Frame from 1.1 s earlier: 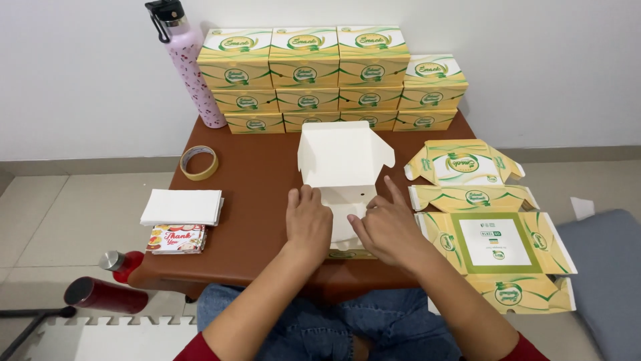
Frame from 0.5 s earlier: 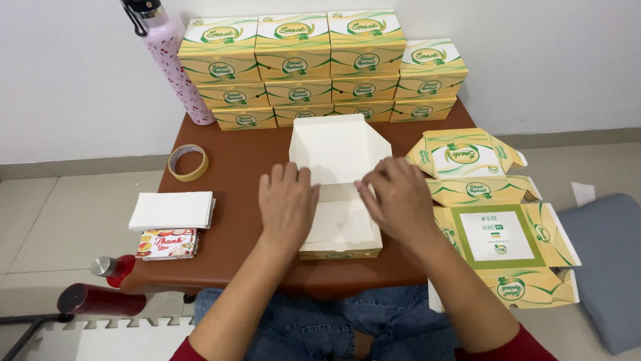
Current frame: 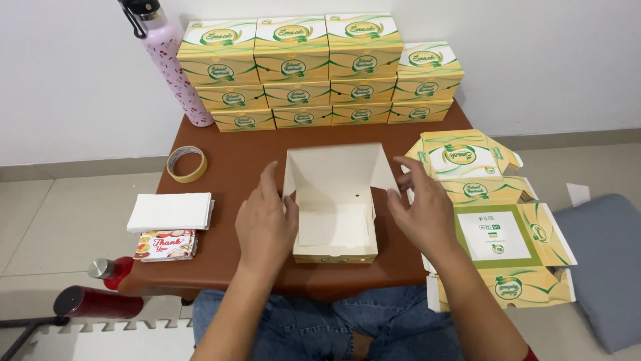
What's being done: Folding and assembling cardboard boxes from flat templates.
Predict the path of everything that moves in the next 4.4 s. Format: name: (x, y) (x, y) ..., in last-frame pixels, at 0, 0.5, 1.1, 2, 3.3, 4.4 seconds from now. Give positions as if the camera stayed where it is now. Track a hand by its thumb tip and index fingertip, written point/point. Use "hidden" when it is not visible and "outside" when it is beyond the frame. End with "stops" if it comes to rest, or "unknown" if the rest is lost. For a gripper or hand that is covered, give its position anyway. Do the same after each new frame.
yellow and white snack box: (335, 209) (337, 226) (337, 228) (339, 233) (337, 228) (447, 104)
left hand: (284, 197)/(272, 160) (289, 229)/(297, 199) (292, 226)/(292, 194) (294, 246)/(289, 208) (302, 260)/(301, 250) (399, 127)/(409, 114)
right hand: (391, 193)/(395, 161) (386, 225)/(372, 201) (383, 225)/(375, 204) (387, 246)/(373, 213) (382, 261)/(378, 246) (484, 139)/(486, 122)

